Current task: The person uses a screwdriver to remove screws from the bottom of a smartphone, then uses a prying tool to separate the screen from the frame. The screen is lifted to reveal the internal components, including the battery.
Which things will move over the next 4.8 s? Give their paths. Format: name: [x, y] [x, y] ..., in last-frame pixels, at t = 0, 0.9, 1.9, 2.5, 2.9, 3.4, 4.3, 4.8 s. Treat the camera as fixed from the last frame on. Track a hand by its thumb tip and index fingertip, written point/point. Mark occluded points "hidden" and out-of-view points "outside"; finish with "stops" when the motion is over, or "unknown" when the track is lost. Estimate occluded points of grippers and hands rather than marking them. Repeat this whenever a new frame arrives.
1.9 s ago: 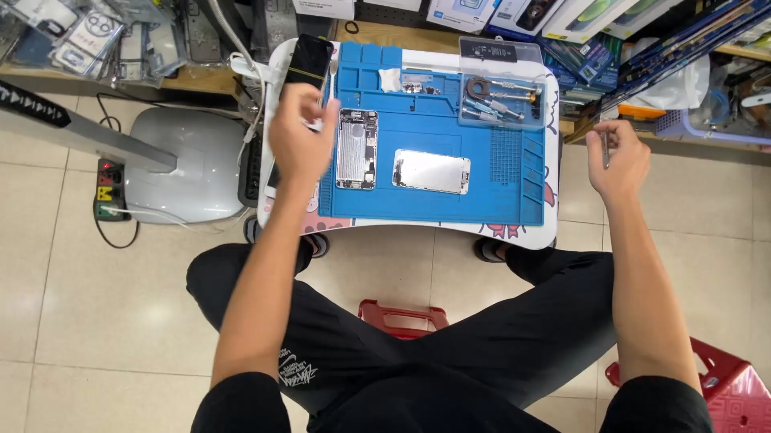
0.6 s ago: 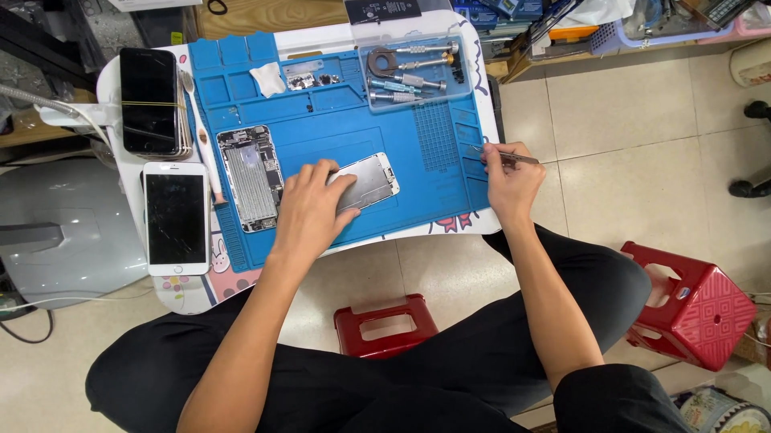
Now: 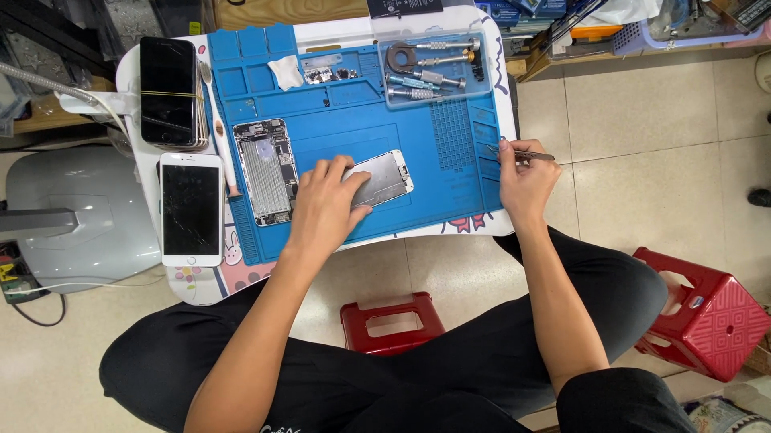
white phone screen assembly with metal back: [370, 183] [370, 182] [369, 182] [370, 182] [366, 182] [357, 176] [353, 170] [349, 170]
metal tweezers: [520, 153] [523, 153] [519, 154] [518, 155] [507, 163] [442, 175] [433, 170] [435, 169]
left hand: [363, 209]/[366, 180] [364, 210]/[365, 179] [363, 209]/[366, 179] [365, 211]/[366, 180] [388, 210]/[383, 174] [380, 194]/[389, 173] [384, 192]/[376, 163] [382, 193]/[381, 155]
right hand: [506, 142]/[505, 146] [506, 140]/[505, 147] [503, 142]/[504, 146] [502, 144]/[503, 146] [486, 149]/[485, 153] [421, 162]/[421, 166] [411, 156]/[411, 162] [411, 155]/[411, 161]

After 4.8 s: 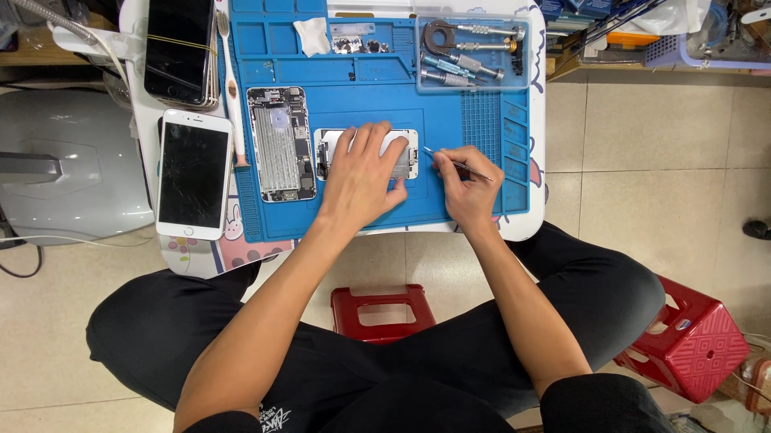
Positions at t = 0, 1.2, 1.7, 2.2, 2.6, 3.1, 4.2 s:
metal tweezers: [460, 165] [447, 165] [446, 164] [446, 164] [446, 163] [446, 163] [452, 150]
right hand: [437, 147]/[435, 153] [424, 148]/[424, 154] [423, 150]/[423, 157] [425, 149]/[425, 153] [428, 147]/[427, 152] [425, 148]/[425, 152] [458, 153]/[440, 140]

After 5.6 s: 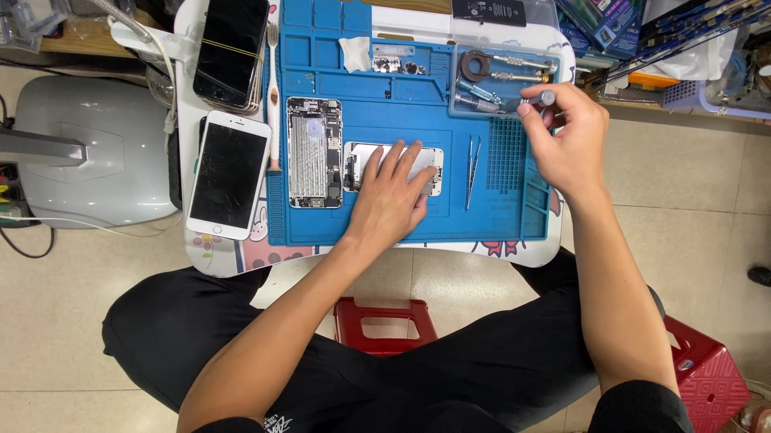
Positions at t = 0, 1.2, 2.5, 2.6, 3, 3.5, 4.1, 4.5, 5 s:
gray precision screwdriver: [538, 101] [491, 162] [469, 157] [470, 157] [465, 159] [459, 162] [449, 161] stops
right hand: [526, 106]/[522, 99] [476, 166]/[475, 160] [455, 161]/[457, 157] [455, 161]/[458, 157] [449, 162]/[453, 157] [441, 158]/[451, 140] [456, 154]/[447, 143] [457, 150]/[445, 143] [447, 146]/[442, 140]

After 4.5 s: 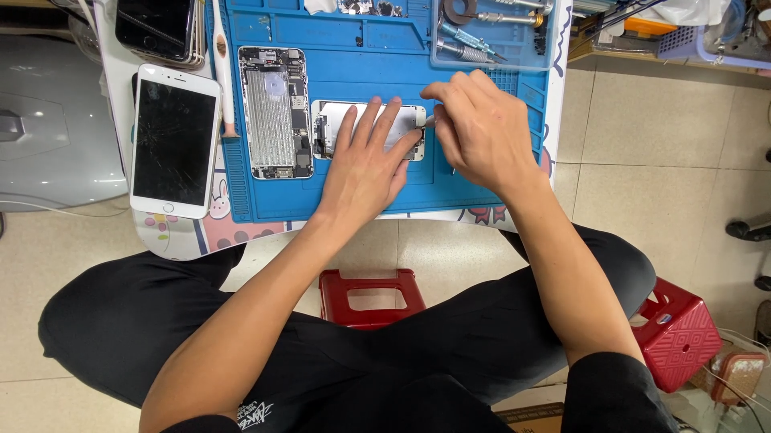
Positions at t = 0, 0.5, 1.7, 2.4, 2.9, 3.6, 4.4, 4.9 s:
metal tweezers: [457, 133] [457, 133] [457, 133] [457, 133] [504, 141] [536, 145] [564, 146] [561, 146]
gray precision screwdriver: [434, 119] [432, 118] [502, 38] stops
left hand: [405, 159]/[419, 131] [406, 160]/[419, 132] [407, 158]/[419, 131] [403, 160]/[415, 149] stops
right hand: [442, 105]/[428, 97] [430, 101]/[425, 94] [520, 48]/[514, 36] [472, 119]/[457, 122] [492, 142]/[494, 132] [513, 144]/[508, 139] [552, 146]/[548, 142] [548, 147]/[546, 141]

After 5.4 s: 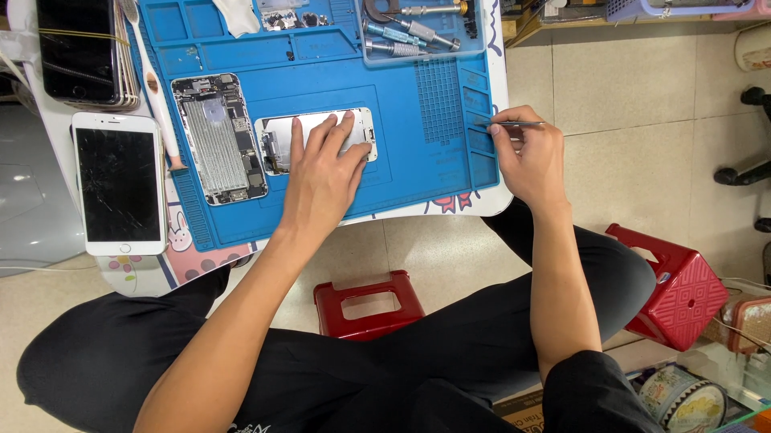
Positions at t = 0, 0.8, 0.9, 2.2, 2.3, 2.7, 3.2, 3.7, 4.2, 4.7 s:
metal tweezers: [511, 124] [414, 132] [412, 130] [407, 133] [406, 133] [405, 134] [406, 133] [410, 131] [420, 120] [395, 128]
left hand: [361, 162]/[368, 151] [361, 164]/[359, 138] [361, 162]/[360, 138] [361, 164]/[360, 137] [362, 163]/[361, 138] [361, 162]/[364, 143] [361, 163]/[366, 146] [362, 162]/[362, 140] [362, 163]/[364, 147] [360, 166]/[367, 153]
right hand: [498, 127]/[494, 123] [399, 137]/[395, 135] [397, 136]/[392, 133] [393, 137]/[388, 135] [393, 138]/[388, 135] [393, 139]/[387, 135] [394, 137]/[389, 134] [396, 134]/[392, 133] [414, 117]/[412, 111] [416, 126]/[398, 116]

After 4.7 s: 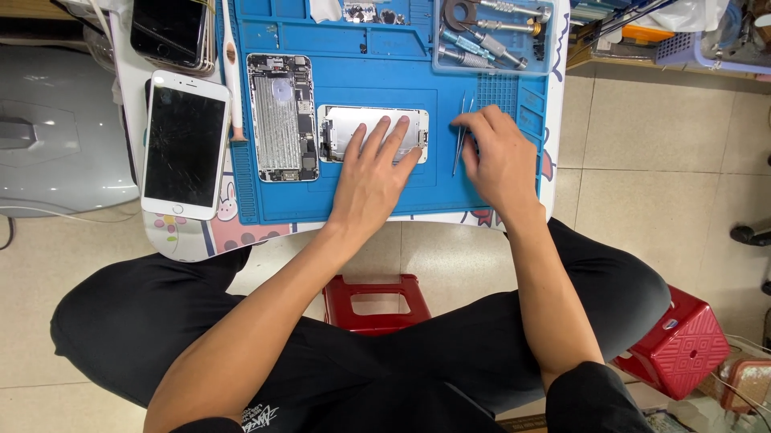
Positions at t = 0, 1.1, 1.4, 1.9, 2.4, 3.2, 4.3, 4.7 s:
metal tweezers: [460, 135] [445, 132] stops
gray precision screwdriver: [498, 49] [496, 42] [530, 42] [464, 121] [465, 113] [449, 129] [427, 132] [423, 136]
right hand: [471, 136]/[456, 123] [499, 47]/[504, 36] [511, 44]/[517, 32] [453, 121]/[454, 115] [445, 120]/[445, 113] [433, 140]/[432, 131] [439, 125]/[427, 121] [432, 128]/[423, 123]

